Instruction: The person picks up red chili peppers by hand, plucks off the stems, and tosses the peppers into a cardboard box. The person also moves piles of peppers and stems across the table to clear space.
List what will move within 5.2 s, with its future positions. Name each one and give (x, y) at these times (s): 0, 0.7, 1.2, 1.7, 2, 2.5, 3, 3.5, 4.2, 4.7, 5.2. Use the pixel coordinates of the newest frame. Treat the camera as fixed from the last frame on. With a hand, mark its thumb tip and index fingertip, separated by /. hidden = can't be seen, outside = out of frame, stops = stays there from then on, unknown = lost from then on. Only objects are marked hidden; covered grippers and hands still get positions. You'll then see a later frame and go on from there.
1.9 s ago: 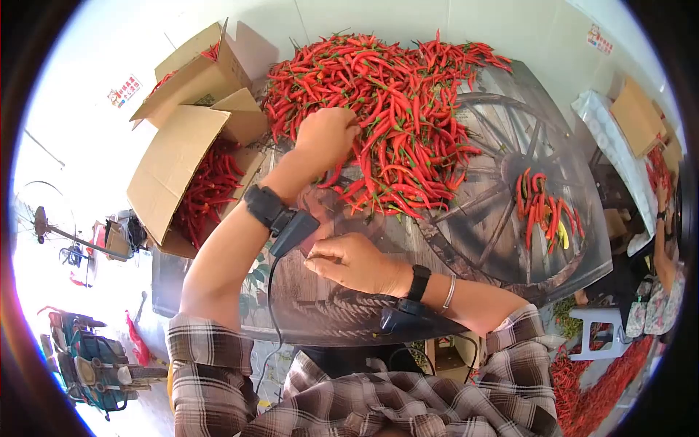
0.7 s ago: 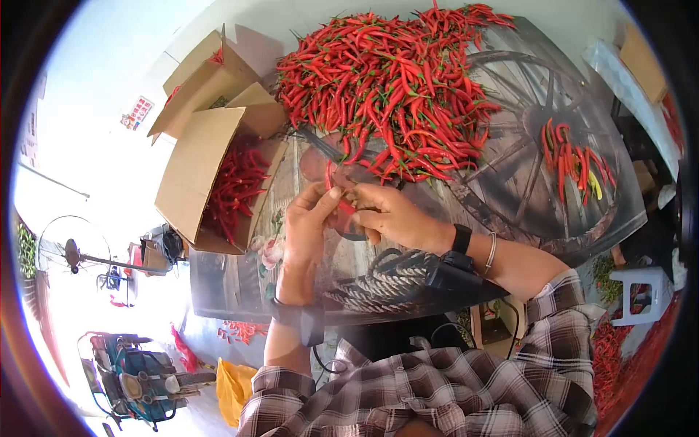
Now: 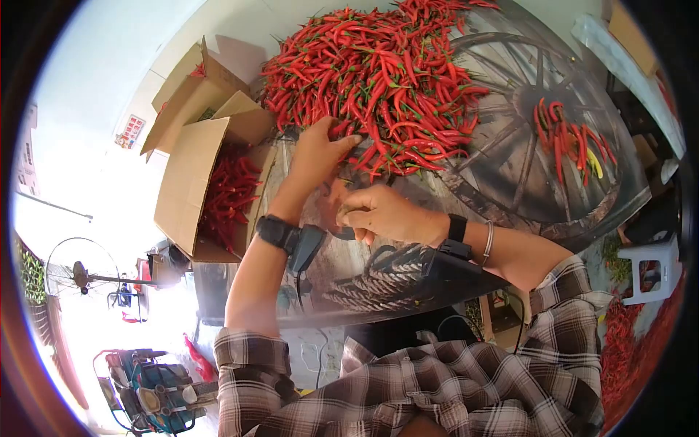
red chili pepper: hidden (330, 205) (327, 217) (353, 219) (293, 157) (305, 165) (319, 175) (332, 195) hidden hidden hidden
red chili pepper: hidden hidden hidden hidden hidden (327, 148) (339, 171) (343, 206) hidden hidden hidden
bunch of green chili stems: (344, 214) (351, 184) (351, 184) (359, 192) (354, 187) (352, 188) hidden hidden (348, 182) (352, 185) hidden
left hand: (354, 136)/(340, 127) (342, 208)/(340, 203) (343, 207)/(345, 205) (351, 221)/(348, 208) (300, 160)/(304, 160) (329, 150)/(321, 149) (327, 175)/(330, 184) (338, 193)/(335, 183) (253, 133)/(258, 129) (309, 119)/(285, 99) (302, 136)/(287, 121)
right hand: (344, 220)/(346, 228) (344, 198)/(346, 203) (345, 190)/(346, 200) (353, 183)/(356, 192) (346, 197)/(348, 203) (349, 200)/(350, 204) (348, 194)/(345, 199) (352, 180)/(352, 200) (350, 190)/(350, 208) stops

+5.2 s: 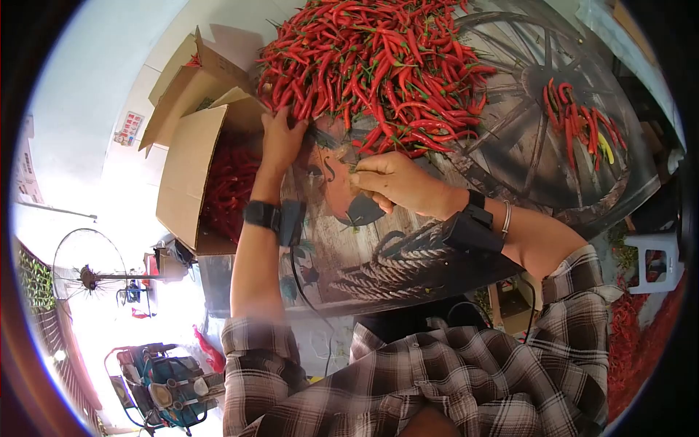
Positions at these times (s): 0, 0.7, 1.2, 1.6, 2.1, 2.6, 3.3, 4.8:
left hand: (304, 121)/(287, 106) (303, 115)/(299, 106) (316, 99)/(315, 100) (307, 109)/(307, 109) (314, 104)/(309, 100) (294, 112)/(296, 112) (308, 126)/(302, 121) (282, 170)/(280, 156)
right hand: (353, 178)/(357, 194) (352, 179)/(355, 195) (355, 181)/(353, 194) (352, 181)/(350, 192) (355, 181)/(355, 196) (353, 180)/(353, 194) (353, 184)/(349, 194) (350, 199)/(334, 190)

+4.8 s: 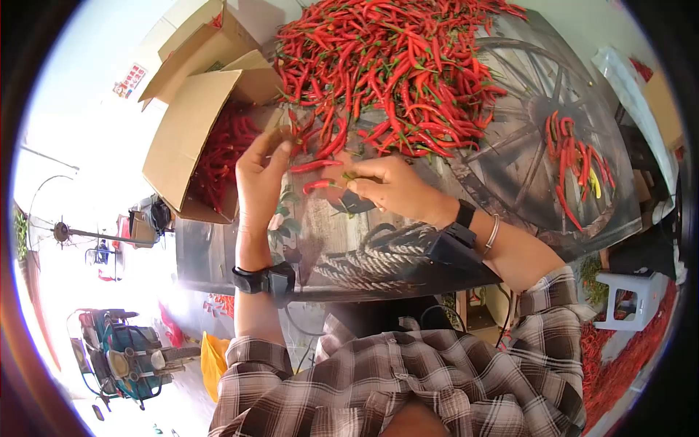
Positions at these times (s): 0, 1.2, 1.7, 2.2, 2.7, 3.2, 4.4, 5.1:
plump red chili pepper: hidden (314, 72) (548, 129) stops
red chili pepper: hidden hidden hidden hidden (320, 129) (358, 180) (349, 121) hidden
left hand: (289, 144)/(288, 129) (310, 85)/(302, 84) (357, 69)/(357, 64) (312, 85)/(303, 87) (306, 114)/(309, 115) (344, 150)/(343, 153) (333, 105)/(333, 112) (373, 105)/(385, 95)
right hand: (351, 183)/(336, 173) (354, 193)/(356, 191) (354, 193)/(355, 191) (353, 193)/(353, 188) (354, 172)/(356, 181) (355, 167)/(354, 183) (364, 153)/(367, 171) (359, 166)/(355, 176)

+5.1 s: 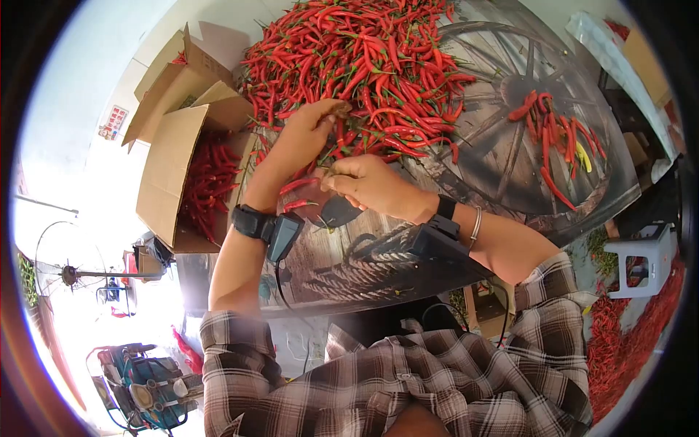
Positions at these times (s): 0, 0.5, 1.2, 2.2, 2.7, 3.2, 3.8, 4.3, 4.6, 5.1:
bunch of green chili stems: hidden hidden (317, 163) hidden hidden (333, 174) (337, 171) hidden hidden hidden
short blunt red chili pepper: hidden hidden (336, 132) (527, 203) stops
red chili pepper: hidden hidden hidden (309, 167) (306, 165) (263, 149) hidden hidden hidden hidden
left hand: (335, 118)/(347, 106) (349, 127)/(356, 113) (240, 171)/(242, 159) (281, 160)/(290, 151) (273, 162)/(283, 153) (273, 153)/(276, 159) (297, 126)/(295, 130) (330, 183)/(324, 176) (340, 184)/(337, 170) (307, 160)/(310, 157)
right hand: (328, 182)/(326, 192) (329, 208)/(330, 207) (329, 174)/(333, 170) (331, 179)/(338, 187) (333, 182)/(340, 191) (336, 184)/(342, 190) (338, 183)/(337, 187) (339, 167)/(343, 175) (350, 156)/(354, 166) (336, 170)/(335, 184)

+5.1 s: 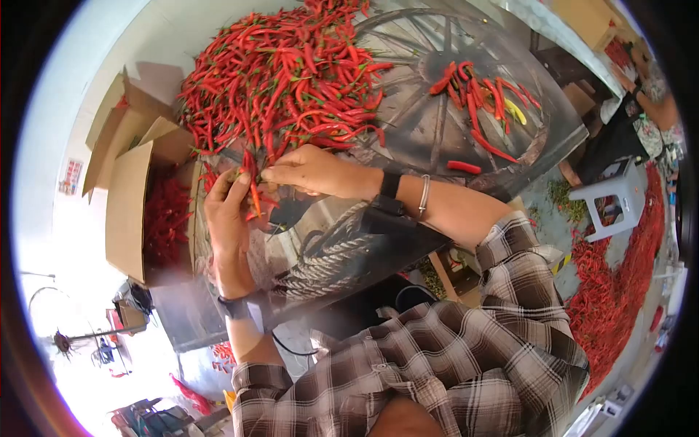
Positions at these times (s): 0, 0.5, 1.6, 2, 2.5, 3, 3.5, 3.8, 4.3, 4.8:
orange-red chili pepper: (256, 197) (271, 200) (547, 251) (544, 248) hidden hidden hidden hidden hidden hidden
left hand: (243, 172)/(246, 169) (252, 181)/(262, 175) (255, 180)/(262, 173) (254, 181)/(261, 174) (255, 181)/(262, 174) (256, 182)/(264, 175) (254, 182)/(263, 177) (254, 184)/(263, 180) (253, 186)/(264, 181) (198, 188)/(207, 180)
right hand: (269, 176)/(273, 189) (269, 195)/(279, 207) (544, 253)/(537, 260) (540, 249)/(536, 256) (547, 251)/(544, 253) (538, 253)/(536, 251) (573, 165)/(572, 158) (533, 150)/(526, 143) (485, 134)/(484, 118) (277, 183)/(277, 187)

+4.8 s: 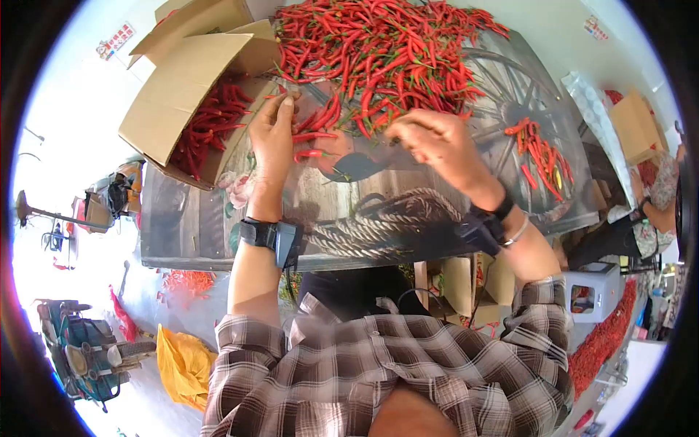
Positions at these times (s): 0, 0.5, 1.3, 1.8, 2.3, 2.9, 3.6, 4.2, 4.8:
bunch of green chili stems: (391, 137) (349, 115) (356, 119) hidden hidden (357, 128) (360, 117) hidden hidden
curved red chili pepper: hidden hidden (276, 107) (328, 111) (332, 136) hidden hidden hidden hidden
handful of red chili peppers: hidden hidden hidden hidden hidden (280, 107) (329, 105) (349, 110) (341, 105)
left hand: (289, 99)/(297, 98) (283, 114)/(273, 102) (274, 118)/(270, 102) (327, 117)/(332, 114) (354, 131)/(347, 127) (271, 117)/(274, 100) (330, 115)/(332, 113) (342, 124)/(344, 126) (341, 117)/(329, 99)
right hand: (404, 132)/(393, 136) (344, 128)/(343, 142) (353, 133)/(360, 146) (351, 141)/(344, 157) (354, 139)/(355, 158) (350, 143)/(345, 134) (357, 131)/(353, 130) (370, 119)/(362, 120) (371, 119)/(364, 110)

